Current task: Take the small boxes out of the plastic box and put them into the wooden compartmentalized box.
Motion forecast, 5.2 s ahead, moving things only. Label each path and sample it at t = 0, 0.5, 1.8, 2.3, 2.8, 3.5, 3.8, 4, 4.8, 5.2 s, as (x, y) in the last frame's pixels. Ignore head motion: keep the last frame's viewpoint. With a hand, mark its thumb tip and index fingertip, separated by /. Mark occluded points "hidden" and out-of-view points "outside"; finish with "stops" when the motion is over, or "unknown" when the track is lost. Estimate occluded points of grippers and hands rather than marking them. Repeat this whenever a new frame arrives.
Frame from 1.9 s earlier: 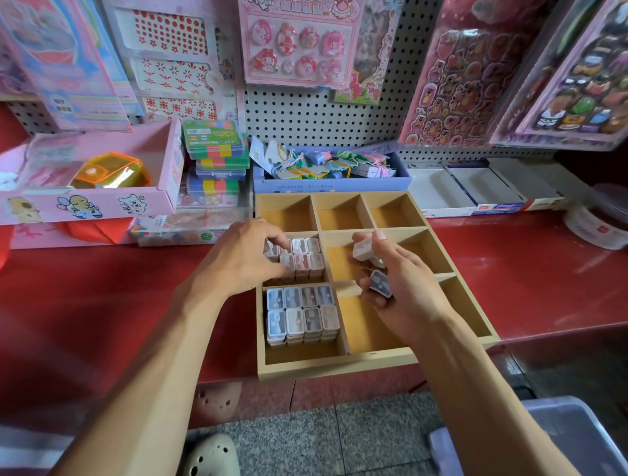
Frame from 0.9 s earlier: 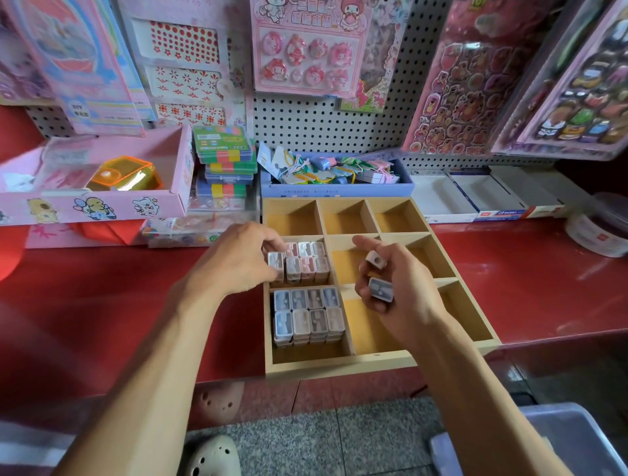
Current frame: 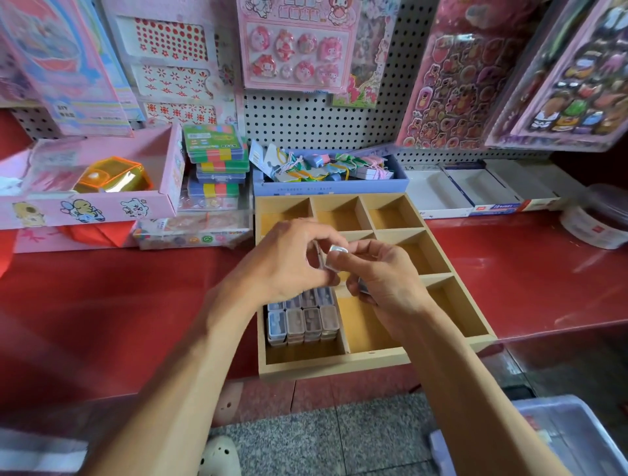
small white pencil sharpener: (336, 255) (309, 235) hidden hidden (312, 242) (312, 242) (312, 242) (312, 242) hidden hidden
small blue pencil sharpener: (364, 288) (409, 275) (357, 255) (353, 257) (291, 240) (299, 242) (299, 242) (299, 242) hidden hidden
left hand: (338, 281)/(349, 253) (311, 249)/(317, 234) (367, 272)/(362, 245) (353, 272)/(358, 248) (294, 249)/(292, 230) (305, 241)/(295, 216) (341, 249)/(337, 237) (376, 313)/(381, 304) outside outside/(538, 468)
right hand: (329, 253)/(336, 258) (400, 247)/(403, 253) (363, 249)/(355, 259) (351, 243)/(344, 262) (433, 267)/(425, 260) (467, 287)/(456, 279) (498, 305)/(488, 296) (556, 345)/(546, 330) outside outside

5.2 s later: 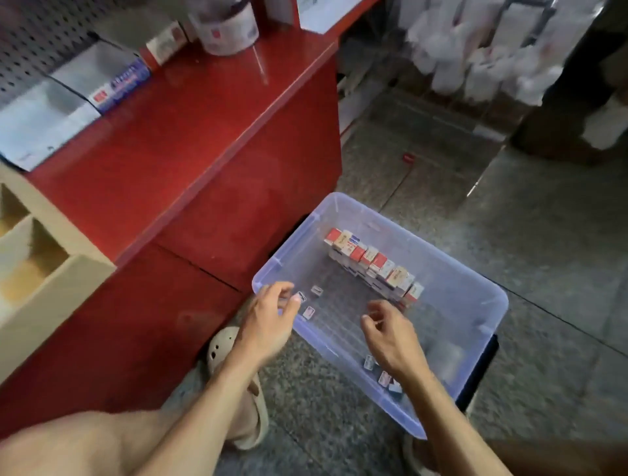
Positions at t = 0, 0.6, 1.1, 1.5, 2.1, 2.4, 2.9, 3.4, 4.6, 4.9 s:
handful of small pencil sharpeners: (308, 302) (312, 307) (313, 309) (333, 311) (364, 313) (349, 303) (334, 308) (174, 431) outside outside
left hand: (296, 296)/(294, 286) (308, 288)/(303, 277) (308, 288)/(304, 277) (307, 286)/(302, 276) (307, 285)/(302, 274) (307, 283)/(302, 271) (254, 302)/(254, 294) (57, 456)/(71, 420) outside outside
right hand: (365, 314)/(365, 305) (309, 320)/(298, 304) (319, 320)/(310, 308) (332, 316)/(333, 304) (363, 316)/(365, 311) (344, 300)/(347, 296) (325, 291)/(330, 286) (139, 408)/(149, 392) outside outside

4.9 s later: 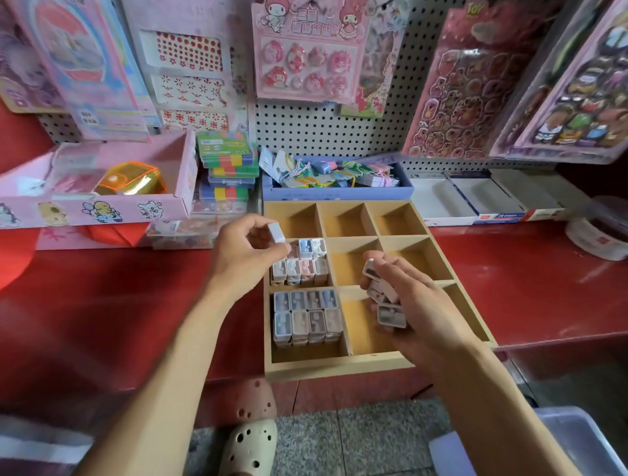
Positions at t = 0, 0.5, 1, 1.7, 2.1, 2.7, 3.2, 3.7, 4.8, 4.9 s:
handful of small pencil sharpeners: (384, 295) (379, 295) (373, 288) (353, 281) (365, 272) (377, 281) (372, 276) (371, 259) (387, 269) (390, 271)
small pale blue pencil sharpener: (276, 233) (285, 244) hidden hidden (290, 247) (290, 247) hidden hidden hidden hidden
small white pencil sharpener: (372, 269) (365, 269) (361, 264) (326, 246) (278, 233) (276, 246) (277, 243) (277, 243) hidden hidden
small grey pencil sharpener: (391, 316) (386, 315) (380, 308) (358, 295) (369, 281) (381, 289) (372, 287) (364, 267) (316, 256) (317, 258)
small pink pencil sharpener: (389, 291) (383, 291) (379, 285) (354, 271) (371, 261) (381, 270) (373, 263) (370, 255) (389, 263) (393, 263)
left hand: (286, 248)/(281, 231) (283, 255)/(292, 246) (315, 241)/(311, 223) (329, 263)/(336, 243) (291, 251)/(290, 224) (284, 258)/(283, 232) (367, 262)/(367, 249) (360, 275)/(359, 268) (322, 268)/(323, 247) (326, 268)/(326, 247)
right hand: (368, 264)/(361, 262) (363, 264)/(355, 265) (360, 258)/(344, 257) (342, 243)/(329, 260) (357, 239)/(349, 252) (374, 253)/(355, 258) (366, 243)/(346, 249) (370, 243)/(361, 250) (391, 243)/(376, 256) (396, 254)/(376, 258)

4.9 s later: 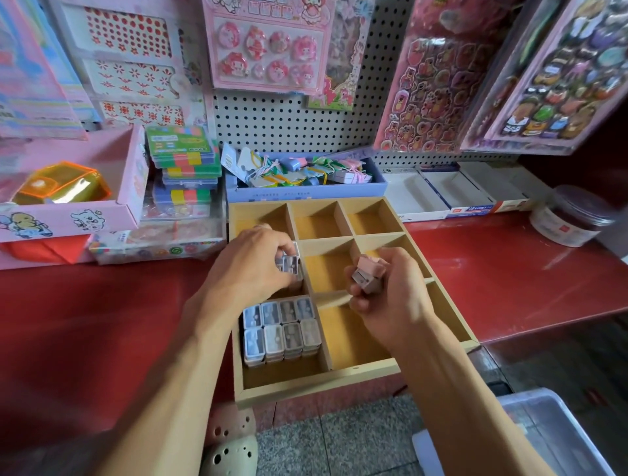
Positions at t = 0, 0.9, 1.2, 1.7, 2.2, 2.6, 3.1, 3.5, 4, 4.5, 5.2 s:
handful of small pencil sharpeners: (369, 274) (332, 285) (322, 288) (362, 282) (358, 292) (343, 288) hidden hidden hidden hidden hidden
small pink pencil sharpener: (372, 266) (323, 257) (313, 259) (279, 269) stops
small grey pencil sharpener: hidden hidden hidden (356, 275) (337, 266) (316, 264) (263, 267) (264, 269) (263, 270) (263, 270) hidden
small white pencil sharpener: hidden hidden hidden hidden hidden hidden (347, 269) (340, 276) (305, 269) (247, 267) hidden
left hand: (300, 275)/(299, 251) (322, 272)/(327, 253) (312, 276)/(316, 257) (285, 285)/(279, 265) (312, 274)/(308, 236) (320, 285)/(323, 258) (272, 282)/(271, 256) (284, 285)/(275, 247) (311, 289)/(315, 265) (253, 281)/(256, 259) (274, 266)/(269, 244)
right hand: (374, 255)/(353, 261) (324, 250)/(307, 249) (317, 252)/(305, 248) (354, 281)/(340, 272) (341, 255)/(332, 279) (322, 247)/(321, 277) (328, 274)/(330, 259) (333, 273)/(327, 270) (309, 262)/(302, 272) (404, 270)/(396, 261) (442, 280)/(434, 270)

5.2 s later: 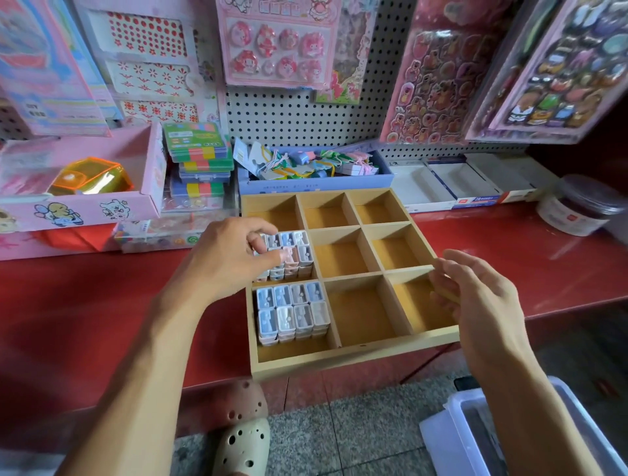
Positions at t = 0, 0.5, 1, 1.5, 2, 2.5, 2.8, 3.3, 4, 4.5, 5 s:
left hand: (285, 251)/(280, 231) (418, 389)/(403, 366) outside outside outside outside outside outside outside outside outside
right hand: (445, 264)/(438, 254) (583, 377)/(576, 356) outside outside outside outside outside outside outside stops

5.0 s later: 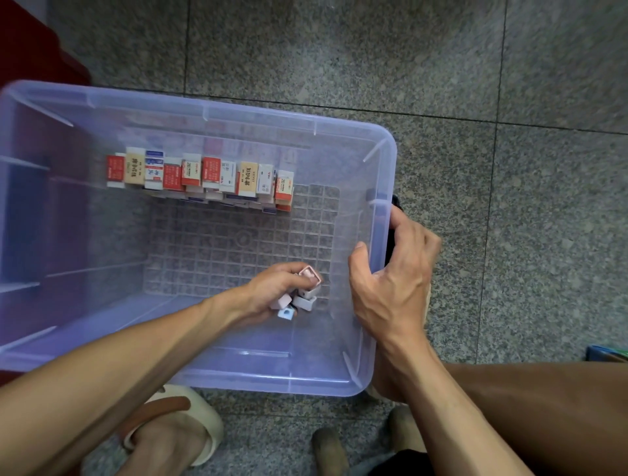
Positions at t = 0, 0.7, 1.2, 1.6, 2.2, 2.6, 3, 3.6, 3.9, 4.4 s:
handful of pastel pencil sharpeners: (298, 294) (84, 390) hidden hidden hidden hidden hidden hidden hidden hidden
small pink pencil sharpener: (310, 277) (18, 346) hidden hidden hidden hidden hidden hidden hidden hidden
left hand: (317, 285)/(320, 283) (63, 333)/(99, 310) unknown
right hand: (365, 244)/(383, 208) (188, 264)/(204, 192) unknown

